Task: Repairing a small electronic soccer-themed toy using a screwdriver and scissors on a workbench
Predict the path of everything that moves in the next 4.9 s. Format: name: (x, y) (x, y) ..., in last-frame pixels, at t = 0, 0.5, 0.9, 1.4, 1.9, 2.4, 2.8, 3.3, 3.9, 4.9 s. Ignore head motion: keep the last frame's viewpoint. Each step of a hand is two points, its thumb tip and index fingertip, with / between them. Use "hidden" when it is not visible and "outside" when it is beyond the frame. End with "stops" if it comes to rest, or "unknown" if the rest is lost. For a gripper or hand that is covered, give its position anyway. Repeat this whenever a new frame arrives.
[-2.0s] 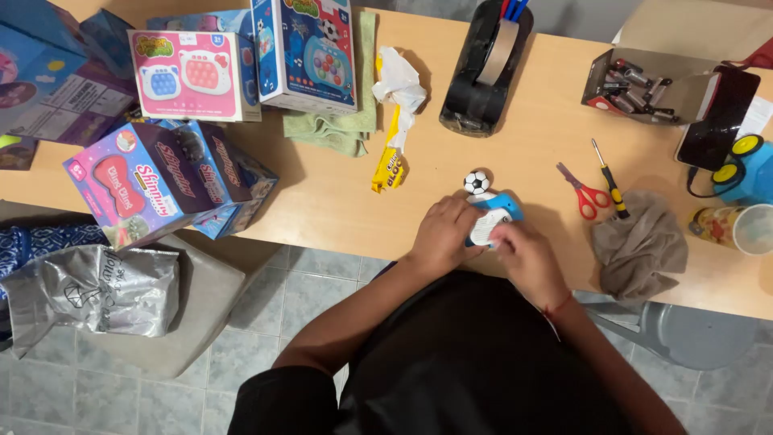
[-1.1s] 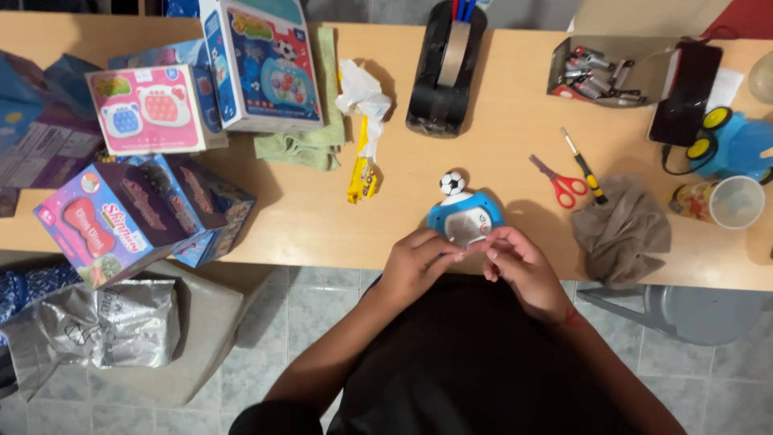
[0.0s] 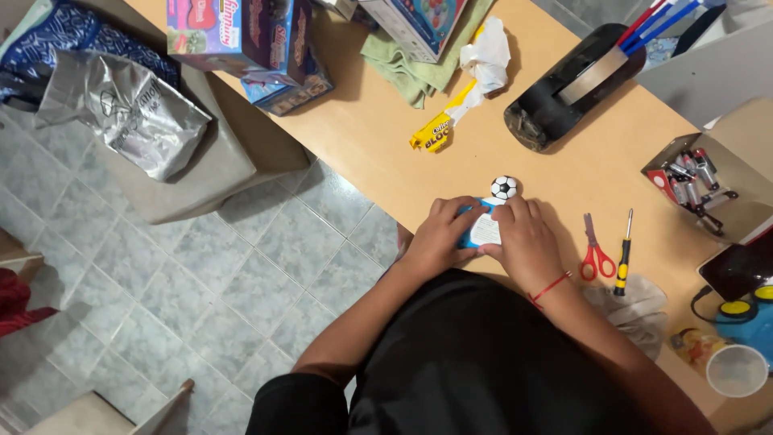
red-handled scissors: (594, 251) (594, 251) (594, 251) (594, 251) (594, 251) (594, 251) (594, 251) (594, 251) (594, 251) (542, 246)
left hand: (479, 253)/(485, 210) (482, 249)/(481, 210) (481, 244)/(478, 210) (481, 245)/(478, 208) (481, 248)/(479, 210) (483, 244)/(478, 210) (478, 249)/(479, 209) (407, 228)/(413, 213) (400, 254)/(410, 261) (480, 250)/(483, 209)
right hand: (487, 252)/(497, 219) (485, 251)/(495, 218) (481, 250)/(492, 219) (481, 248)/(497, 214) (493, 232)/(498, 218) (484, 243)/(497, 218) (516, 228)/(522, 220) (535, 268)/(542, 266) (549, 263)/(555, 260) (542, 259)/(545, 240)

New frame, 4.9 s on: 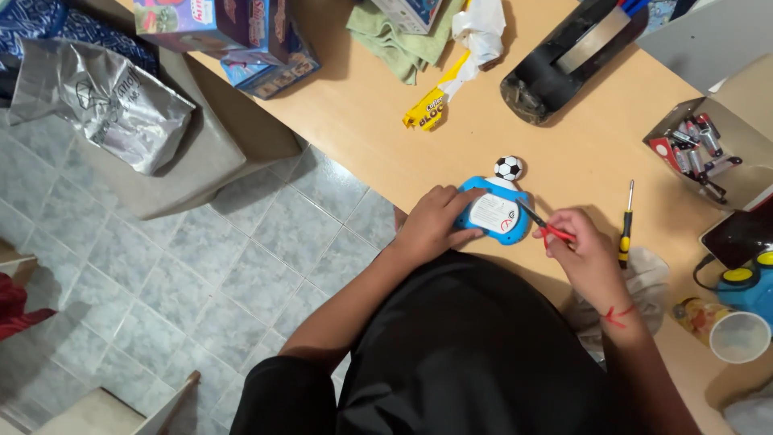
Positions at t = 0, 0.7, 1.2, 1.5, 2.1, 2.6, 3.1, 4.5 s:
red-handled scissors: (545, 226) (539, 230) (541, 234) (541, 233) (530, 224) stops
left hand: (482, 233)/(484, 190) (488, 220)/(492, 189) (493, 203)/(493, 190) (497, 200)/(494, 191) (494, 193)/(495, 186) (496, 197)/(493, 189) (495, 201)/(491, 187) (499, 190)/(499, 185)
right hand: (546, 239)/(548, 220) (519, 233)/(528, 223) (524, 231)/(534, 227) (521, 232)/(529, 227) (497, 239)/(522, 205) (501, 237)/(525, 207) (500, 242)/(522, 213) (498, 237)/(528, 216)

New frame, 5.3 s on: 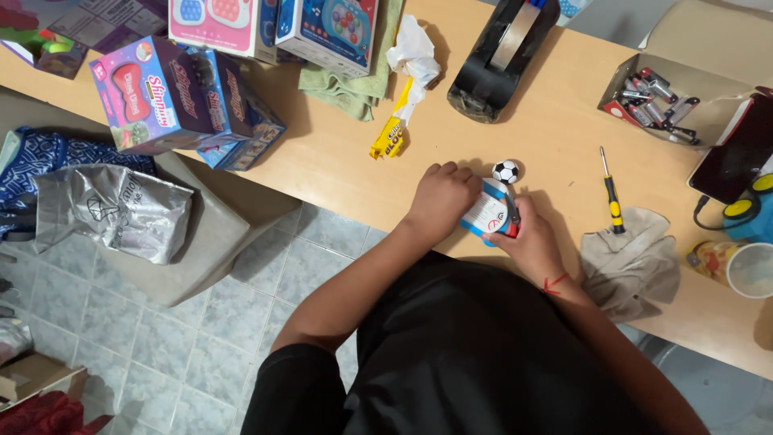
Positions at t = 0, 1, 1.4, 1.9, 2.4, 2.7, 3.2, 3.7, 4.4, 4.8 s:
red-handled scissors: (512, 217) (514, 221) (526, 223) (515, 214) (505, 212) (520, 223) (537, 239) (530, 220) (512, 208) (503, 197)
left hand: (476, 193)/(472, 187) (464, 225)/(452, 220) (453, 227)/(451, 217) (460, 213)/(455, 213) (535, 246)/(521, 239) (504, 312)/(493, 305) (474, 268)/(469, 280) (446, 218)/(442, 228) (430, 217)/(422, 218) (422, 202)/(413, 202)
right hand: (487, 238)/(510, 211) (486, 239)/(507, 208) (504, 230)/(512, 206) (495, 223)/(500, 196) (504, 231)/(494, 202) (498, 241)/(503, 202) (520, 237)/(519, 223) (515, 217)/(522, 209) (508, 206)/(512, 205) (504, 209)/(512, 207)

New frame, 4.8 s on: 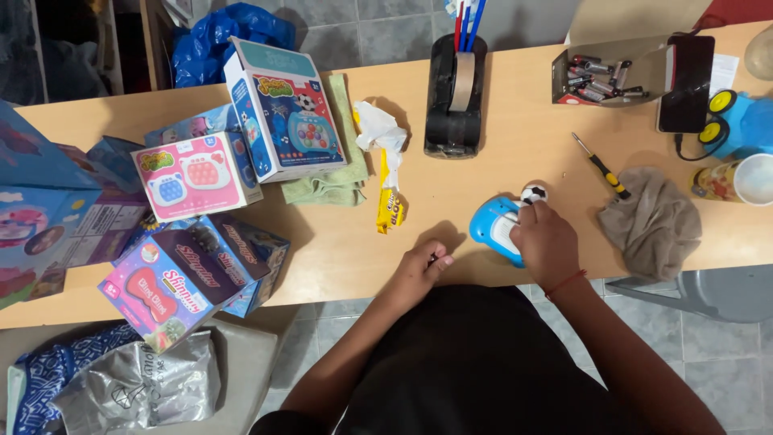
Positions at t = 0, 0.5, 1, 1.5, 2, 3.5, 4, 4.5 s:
blue soccer-themed electronic toy: (502, 228) (491, 231) (477, 233) (482, 235) (482, 235) (470, 244) (472, 251) (475, 246)
red-handled scissors: (517, 217) (520, 239) (497, 250) (524, 263) (497, 275) (560, 222) stops
left hand: (450, 257)/(441, 260) (462, 254)/(453, 252) (473, 260)/(450, 251) (465, 259)/(456, 259) (460, 271)/(459, 270) (469, 288)/(468, 286) (464, 208)/(456, 209) (456, 207)/(450, 209)
right hand: (520, 226)/(527, 221) (516, 241)/(519, 238) (488, 245)/(490, 242) (503, 270)/(505, 265) (477, 275)/(475, 266) (487, 260)/(481, 230) stops

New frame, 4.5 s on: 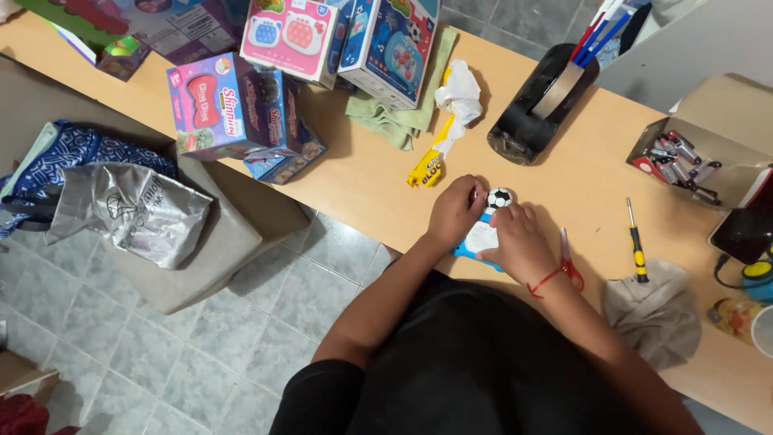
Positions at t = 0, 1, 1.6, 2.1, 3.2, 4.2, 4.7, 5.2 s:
red-handled scissors: (569, 262) hidden (546, 267) (509, 249) (556, 284) (501, 226) stops
left hand: (487, 194)/(480, 194) (484, 195)/(474, 200) (473, 188)/(471, 188) (473, 206)/(468, 198) (471, 207)/(468, 198) (471, 206)/(467, 196) (475, 203)/(468, 196) (475, 200)/(472, 191)
right hand: (485, 260)/(497, 225) (511, 248)/(529, 230) (545, 265)/(546, 255) (522, 292)/(509, 238) (525, 304)/(521, 245) (502, 246)/(505, 245) (498, 246)/(506, 248) (495, 236)/(508, 249)

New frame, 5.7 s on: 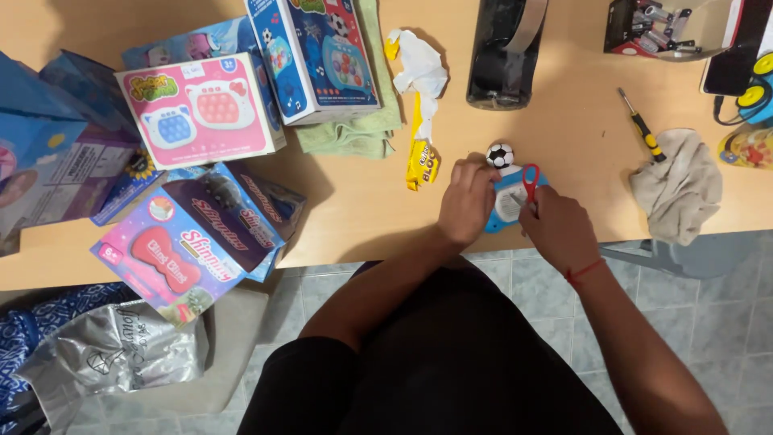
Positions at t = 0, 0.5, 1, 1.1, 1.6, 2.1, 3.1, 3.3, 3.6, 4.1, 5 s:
blue soccer-themed electronic toy: (511, 199) (511, 193) (521, 194) (523, 197) (526, 196) (522, 196) (523, 197) (526, 198) (529, 201) (535, 202) (543, 226)
red-handled scissors: (530, 195) (527, 202) (525, 199) (523, 203) (524, 206) (526, 204) (522, 206) (520, 213) (546, 218) (554, 181) (547, 194)
left hand: (493, 183)/(498, 179) (491, 189)/(493, 185) (498, 204)/(487, 199) (504, 207)/(489, 203) (502, 207)/(488, 203) (501, 206)/(486, 202) (500, 206)/(486, 204) (503, 207)/(488, 204) (502, 207)/(489, 205) (498, 194)/(488, 193) (505, 213)/(492, 214)
right hand: (522, 209)/(536, 220) (506, 216)/(514, 225) (502, 215)/(528, 219) (505, 219)/(527, 223) (509, 219)/(525, 226) (508, 218)/(526, 224) (506, 223)/(519, 230) (499, 228)/(512, 233) (527, 224)/(538, 231) (551, 189)/(552, 186) (545, 202)/(523, 188)

